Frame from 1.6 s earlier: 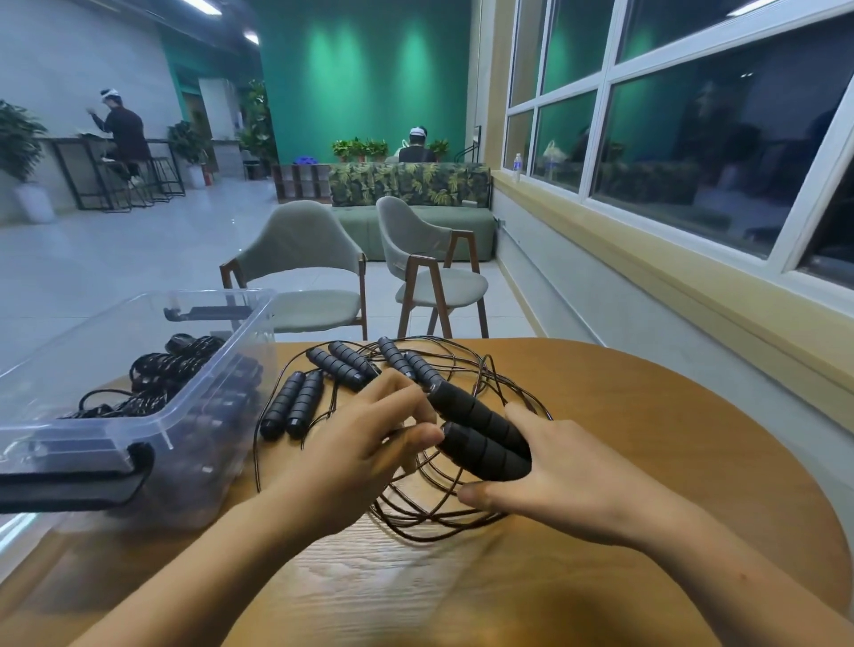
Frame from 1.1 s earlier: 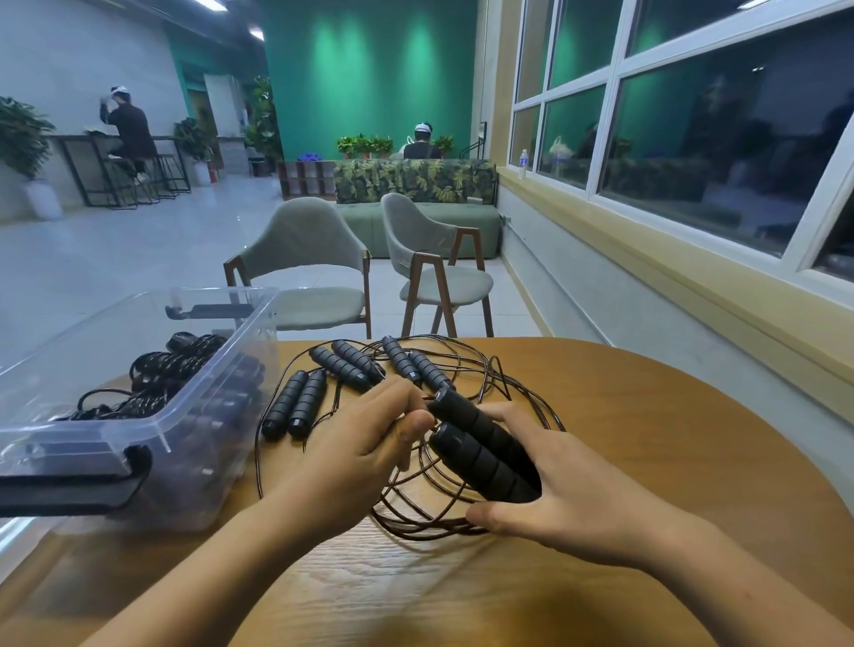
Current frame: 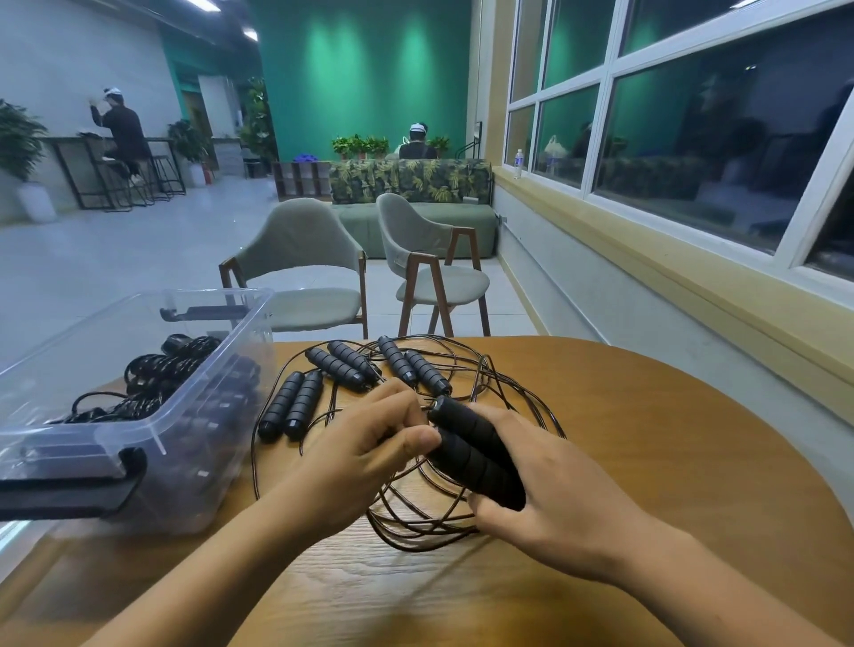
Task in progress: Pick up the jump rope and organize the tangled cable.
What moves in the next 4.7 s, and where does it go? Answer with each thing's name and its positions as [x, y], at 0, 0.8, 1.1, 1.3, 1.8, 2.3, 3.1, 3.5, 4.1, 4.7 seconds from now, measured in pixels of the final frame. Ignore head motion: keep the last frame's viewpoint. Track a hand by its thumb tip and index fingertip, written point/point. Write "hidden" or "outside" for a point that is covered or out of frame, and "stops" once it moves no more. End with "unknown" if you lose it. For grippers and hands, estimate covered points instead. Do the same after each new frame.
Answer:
black jump rope with foam handles: [475, 451] [473, 449] [486, 456] [489, 452] [471, 443] [507, 447] [503, 506] [530, 408] [524, 409] [488, 529]
left hand: [438, 431]/[416, 453] [399, 377]/[405, 387] [386, 370]/[421, 407] [411, 388]/[434, 434] [443, 474]/[446, 488] [484, 465]/[482, 471] [460, 447]/[438, 486] [473, 445]/[485, 479] [482, 469]/[473, 482] [466, 479]/[443, 469]
right hand: [472, 504]/[459, 417] [473, 453]/[470, 473] [501, 431]/[448, 455] [504, 410]/[435, 430] [452, 472]/[453, 421] [496, 475]/[490, 436] [530, 534]/[485, 488] [548, 400]/[492, 371] [505, 427]/[519, 393] [490, 562]/[474, 514]

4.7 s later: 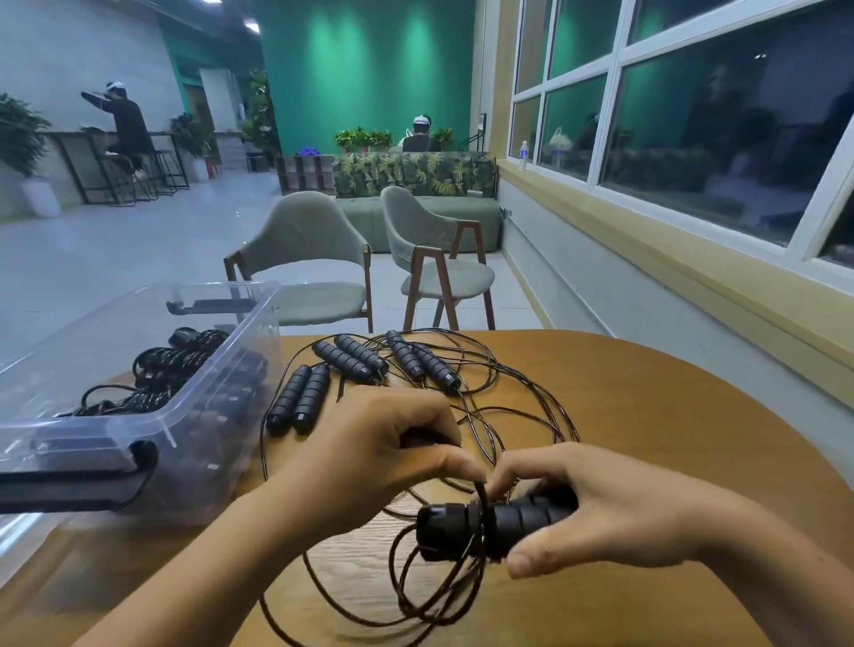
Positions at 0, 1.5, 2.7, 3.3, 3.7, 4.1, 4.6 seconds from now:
black jump rope with foam handles: [504, 524] [539, 407] [508, 436] [506, 461] [515, 431] [563, 395] [511, 543]
left hand: [482, 474]/[457, 464] [433, 421]/[441, 400] unknown
right hand: [506, 559]/[489, 509] [539, 443]/[523, 350] [522, 476]/[476, 407] [525, 474]/[464, 407] [523, 453]/[487, 410] [548, 413]/[537, 378] [523, 566]/[489, 544]

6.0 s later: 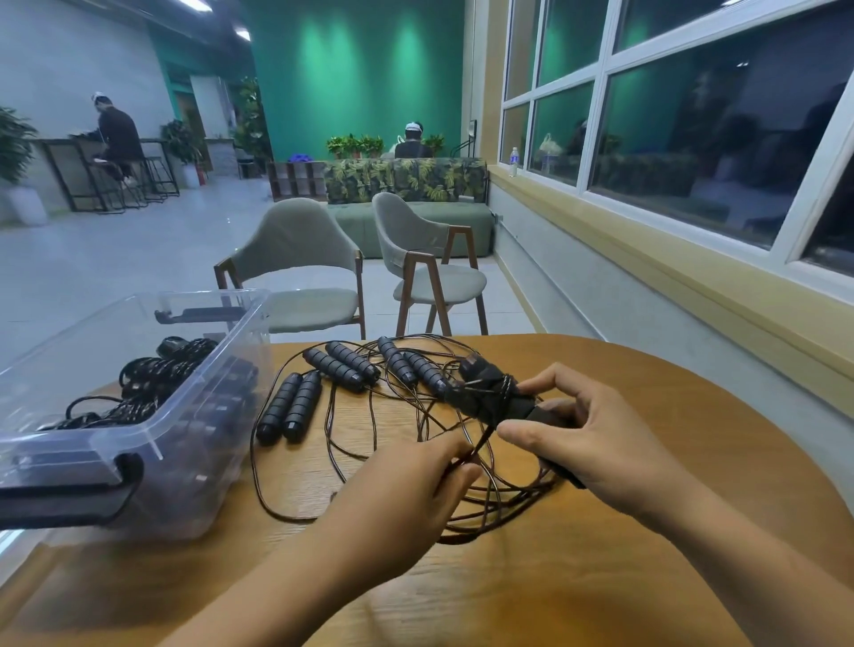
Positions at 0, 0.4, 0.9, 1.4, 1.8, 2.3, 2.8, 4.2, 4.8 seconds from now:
black jump rope with foam handles: [510, 407] [515, 502] [560, 575] [537, 533] [509, 431] [519, 398] [512, 454] [520, 477] [533, 413]
left hand: [483, 461]/[484, 464] [502, 525]/[471, 506] [525, 555]/[478, 528] [474, 503]/[492, 491] [489, 476]/[487, 499] [492, 490]/[476, 497] [471, 490]/[461, 489] [480, 485]/[518, 523] [489, 474]/[485, 493]
right hand: [506, 430]/[515, 397] [506, 526]/[506, 493] [590, 587]/[560, 567] [579, 556]/[501, 529] [529, 427]/[476, 397] [513, 403]/[515, 374] [513, 472]/[508, 431] [547, 482]/[481, 476] [544, 401]/[499, 382]

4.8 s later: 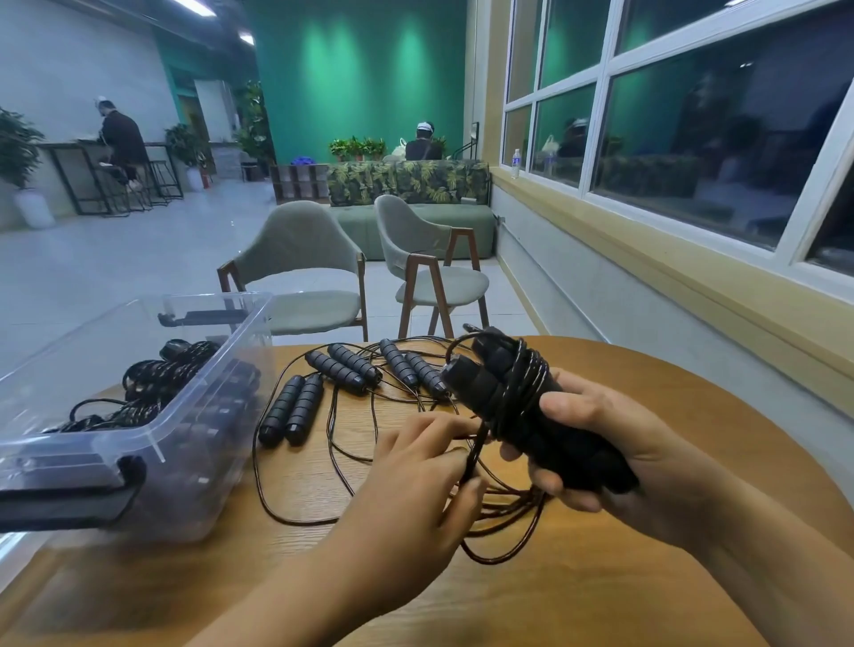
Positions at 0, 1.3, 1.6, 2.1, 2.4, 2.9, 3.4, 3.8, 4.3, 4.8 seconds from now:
black jump rope with foam handles: [534, 416] [521, 451] [499, 520] [481, 587] [493, 503] [515, 431] [514, 420] [501, 475] [464, 563] [486, 426]
left hand: [490, 477]/[486, 496] [497, 491]/[494, 487] [497, 495]/[483, 492] [490, 509]/[462, 497] unknown
right hand: [544, 404]/[500, 385] [516, 466]/[502, 404] [491, 508]/[460, 475] [504, 557]/[456, 568] [505, 494]/[470, 491] [556, 427]/[528, 436] [531, 427]/[536, 411] [498, 486]/[502, 459] [503, 551]/[494, 526] [539, 441]/[522, 437]

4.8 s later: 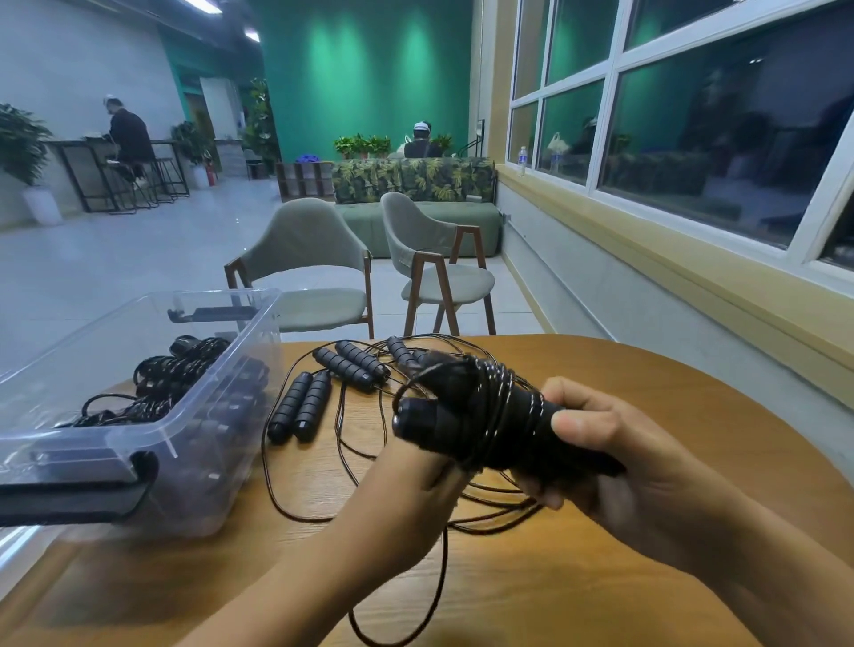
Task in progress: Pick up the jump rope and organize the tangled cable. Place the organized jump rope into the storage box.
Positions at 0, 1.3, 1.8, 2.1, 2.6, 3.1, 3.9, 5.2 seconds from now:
black jump rope with foam handles: [500, 424] [468, 543] [470, 491] [472, 436] [472, 415] [473, 399] [187, 320] [199, 320]
left hand: [471, 465]/[472, 499] [488, 490]/[485, 485] unknown
right hand: [559, 440]/[538, 435] [507, 525]/[510, 507] [513, 466]/[508, 471] [521, 432]/[483, 431] [517, 411]/[507, 421] [492, 432]/[509, 410] [228, 356]/[218, 292] [221, 318]/[225, 305]

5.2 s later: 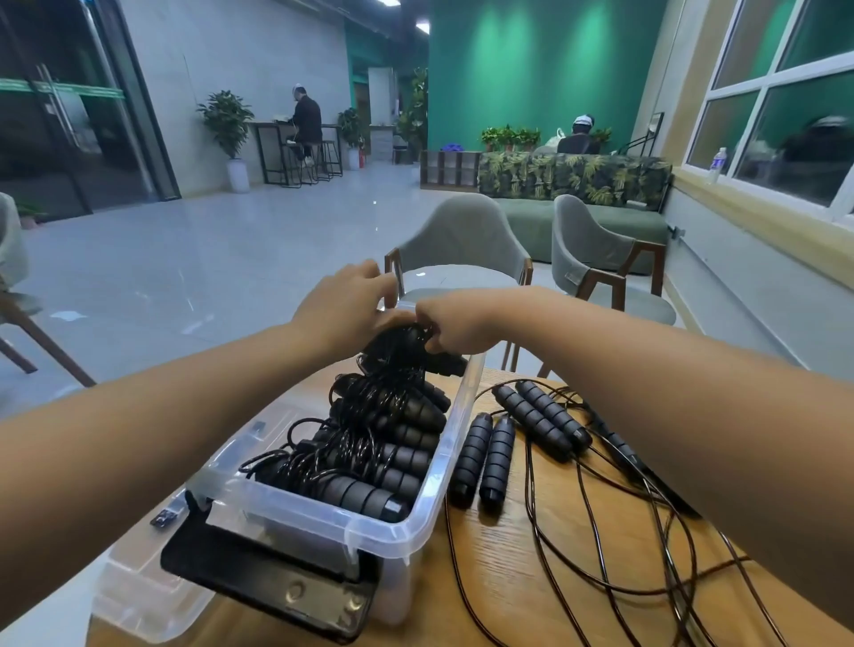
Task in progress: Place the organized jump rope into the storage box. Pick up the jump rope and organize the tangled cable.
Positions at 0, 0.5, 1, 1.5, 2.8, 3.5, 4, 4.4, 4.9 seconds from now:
black jump rope with foam handles: [411, 350] [420, 349] [419, 367] [416, 360] stops
black jump rope with foam handles: [627, 456] hidden hidden hidden [630, 432] [694, 419] outside outside outside
left hand: [413, 313]/[390, 306] [411, 333]/[411, 317] [416, 341]/[405, 349] [397, 338]/[409, 322] [623, 458]/[616, 451] [663, 474]/[657, 463] [817, 607]/[820, 568] outside outside
right hand: [425, 344]/[427, 326] [446, 323]/[443, 323] [442, 334]/[446, 340] [443, 334]/[443, 338] [615, 449]/[645, 446] [667, 460]/[698, 431] outside/[843, 592] outside outside

